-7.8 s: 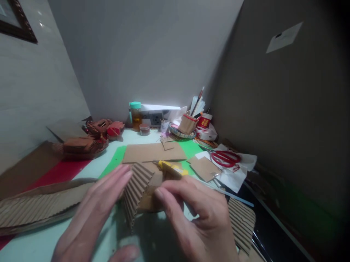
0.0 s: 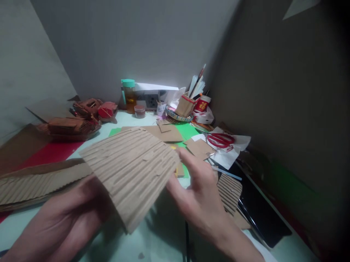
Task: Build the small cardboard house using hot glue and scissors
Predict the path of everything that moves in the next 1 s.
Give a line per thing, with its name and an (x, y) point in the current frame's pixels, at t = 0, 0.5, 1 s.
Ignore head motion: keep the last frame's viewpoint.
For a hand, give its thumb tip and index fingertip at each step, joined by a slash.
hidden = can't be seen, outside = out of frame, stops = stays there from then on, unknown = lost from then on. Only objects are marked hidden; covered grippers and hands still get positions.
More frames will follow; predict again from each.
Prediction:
small cardboard house with corrugated roof: (131, 172) (139, 160) hidden
right hand: (166, 167)/(164, 174) (169, 168)/(166, 173) (177, 159)/(174, 166)

